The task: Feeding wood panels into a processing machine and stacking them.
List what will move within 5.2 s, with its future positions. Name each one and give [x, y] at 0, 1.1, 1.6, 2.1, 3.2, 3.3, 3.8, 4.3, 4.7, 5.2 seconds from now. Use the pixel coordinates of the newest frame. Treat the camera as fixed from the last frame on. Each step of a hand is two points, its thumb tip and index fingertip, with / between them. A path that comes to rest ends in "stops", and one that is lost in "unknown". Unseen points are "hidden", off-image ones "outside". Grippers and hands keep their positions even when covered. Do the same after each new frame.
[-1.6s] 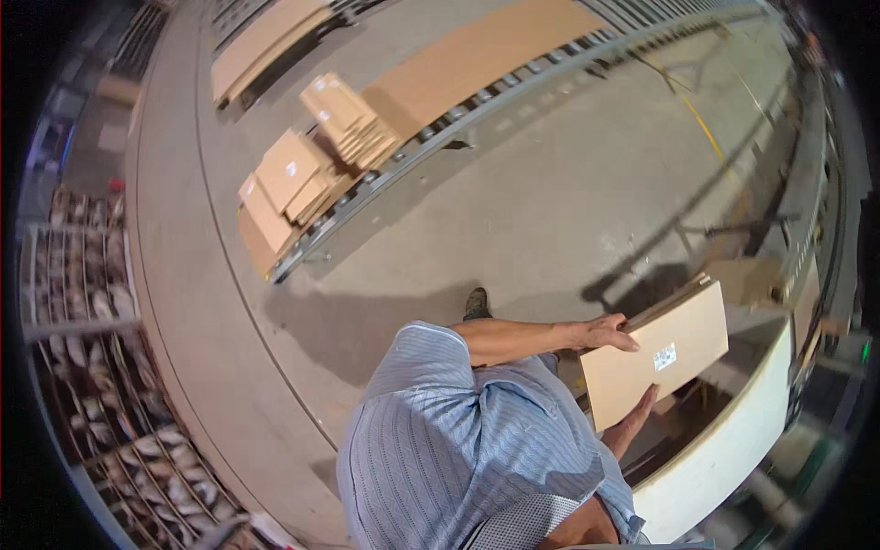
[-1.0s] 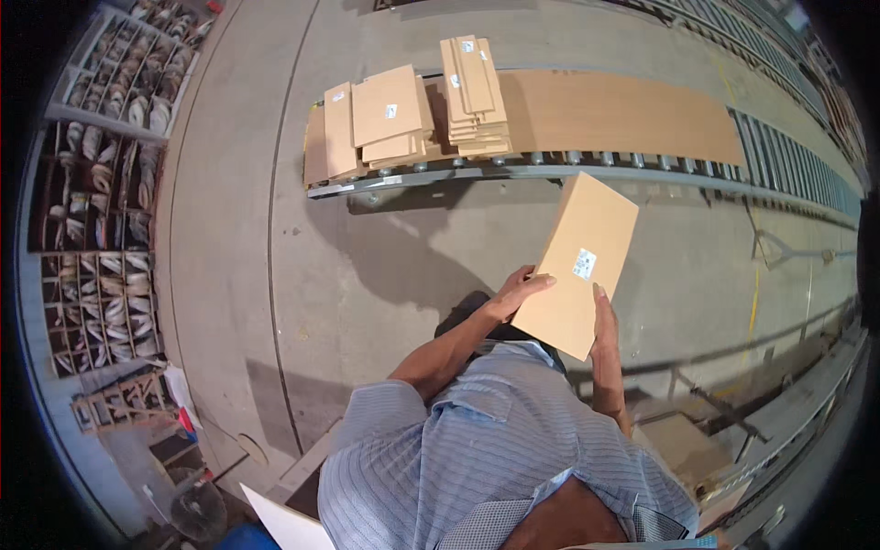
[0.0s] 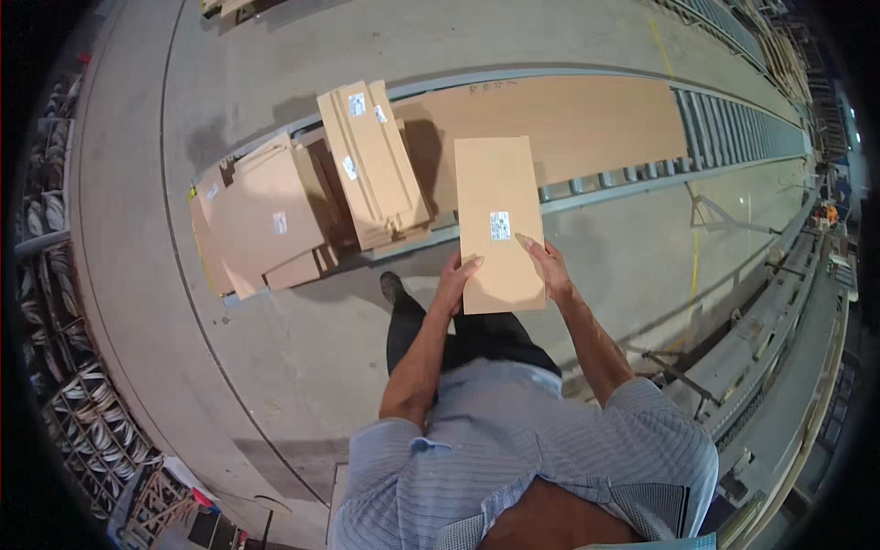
bundle of tan wood panels: [498, 223] [453, 132] [453, 132] [453, 132] hidden hidden hidden hidden hidden hidden
left hand: [480, 258]/[479, 247] [463, 244]/[445, 240] [412, 287]/[405, 280] [353, 243]/[352, 241] [549, 330]/[547, 326] [560, 333]/[559, 330] [567, 368]/[566, 361] [554, 356]/[552, 348] [558, 375]/[557, 365] [637, 384]/[642, 378]
right hand: [529, 241]/[520, 236] [483, 183]/[500, 177] [508, 338]/[507, 337] [473, 340]/[481, 337] [544, 493]/[543, 494] [540, 494]/[539, 495] [537, 493]/[535, 492] [538, 494]/[537, 493] [538, 491]/[538, 490] [531, 492]/[530, 493]

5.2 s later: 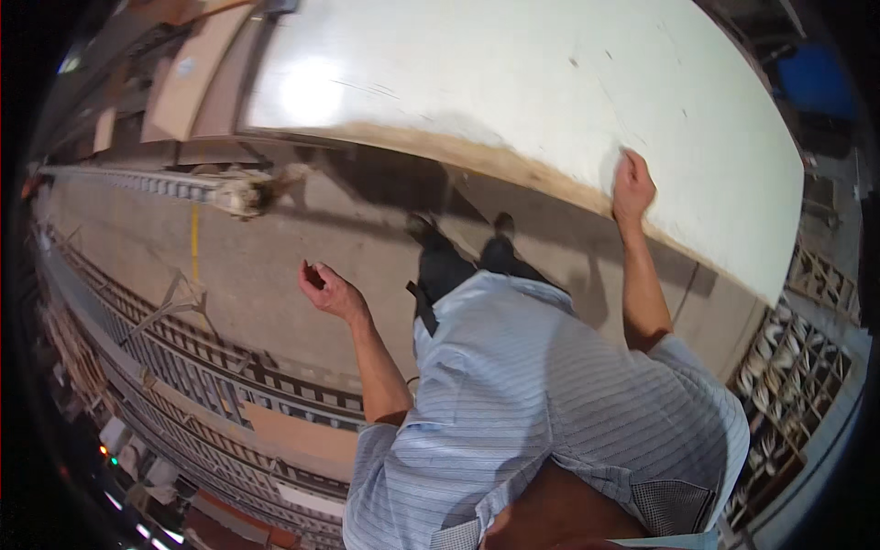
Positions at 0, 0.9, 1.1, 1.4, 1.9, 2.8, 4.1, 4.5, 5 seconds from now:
tan wood panel with label: [195, 71] [232, 55] [247, 46] [291, 49] [331, 46] [579, 95] [612, 84] hidden hidden
tan wood panel with label: [104, 128] [104, 128] [104, 128] [104, 128] [104, 128] [104, 128] [527, 50] [564, 85] [585, 98]
left hand: [317, 265]/[303, 263] [235, 72]/[201, 71] [269, 69]/[233, 64] [321, 90]/[284, 75] [299, 83]/[261, 72] [453, 90]/[438, 45] [480, 95]/[466, 52] [512, 116]/[497, 68] [527, 143]/[542, 116]
right hand: [626, 159]/[627, 151] [632, 160]/[633, 154] [618, 145]/[618, 136] [391, 62]/[400, 50] [346, 55]/[363, 49] [602, 118]/[624, 124] [545, 71]/[574, 73] [579, 124]/[607, 125] [596, 134]/[606, 126]

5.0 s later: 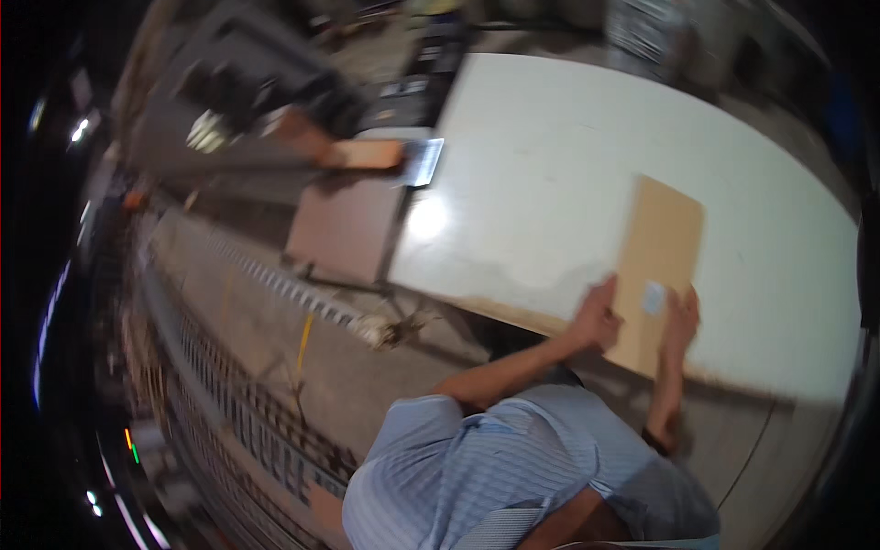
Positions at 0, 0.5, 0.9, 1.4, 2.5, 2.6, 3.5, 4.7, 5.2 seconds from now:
tan wood panel with label: [657, 272] [671, 281] stops
left hand: [612, 313]/[625, 289] [624, 321]/[622, 289] [535, 303]/[534, 291] [467, 372]/[461, 370] [484, 412]/[481, 413] [486, 409]/[482, 410] [471, 371]/[472, 374] [461, 363]/[457, 360] [361, 379]/[354, 379]
right hand: [672, 293]/[681, 283] [702, 285]/[706, 276] [706, 282]/[721, 272] [548, 260]/[552, 248] [549, 278]/[547, 276] [549, 278]/[546, 275] [554, 272]/[551, 268] [549, 280]/[547, 276] [547, 279]/[545, 273]

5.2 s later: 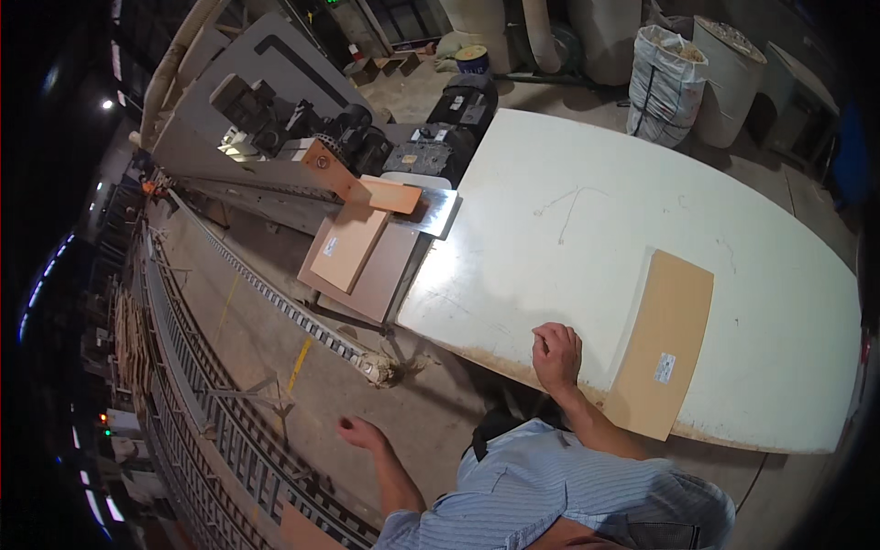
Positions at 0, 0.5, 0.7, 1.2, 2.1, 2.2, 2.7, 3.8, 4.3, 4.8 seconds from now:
tan wood panel with label: [353, 241] [357, 252] [375, 250] [412, 253] [659, 335] [661, 341] [660, 345] [661, 343] [660, 341] [647, 340]
left hand: [349, 418]/[342, 418] [327, 278]/[313, 275] [334, 253]/[320, 249] [369, 264]/[362, 260] [600, 394]/[603, 365] [599, 404]/[607, 375] [636, 361]/[634, 322] [634, 361]/[630, 322] [640, 350]/[640, 314] [628, 336]/[631, 310]
right hand: [540, 339]/[538, 334] [552, 347]/[550, 343] [560, 344]/[556, 337] [476, 298]/[495, 279] [670, 352]/[695, 345] [666, 364]/[695, 355] [670, 368]/[694, 353] [667, 371]/[694, 349] [675, 360]/[694, 343] [700, 463]/[704, 452]

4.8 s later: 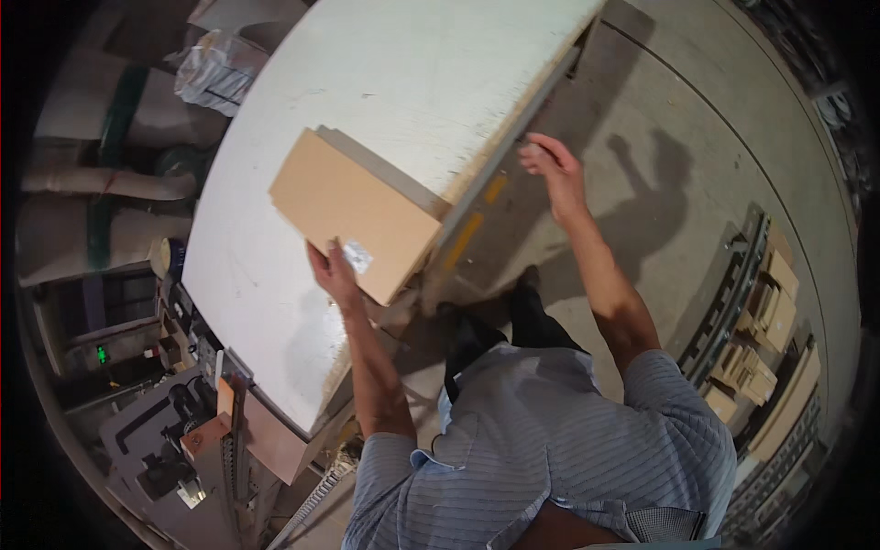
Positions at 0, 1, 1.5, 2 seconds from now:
tan wood panel with label: [352, 213] [328, 238] stops
left hand: [332, 242]/[314, 231] [308, 266]/[294, 258] stops
right hand: [535, 152]/[529, 141] [583, 296]/[579, 296] [586, 300]/[583, 301] [588, 285]/[586, 286]

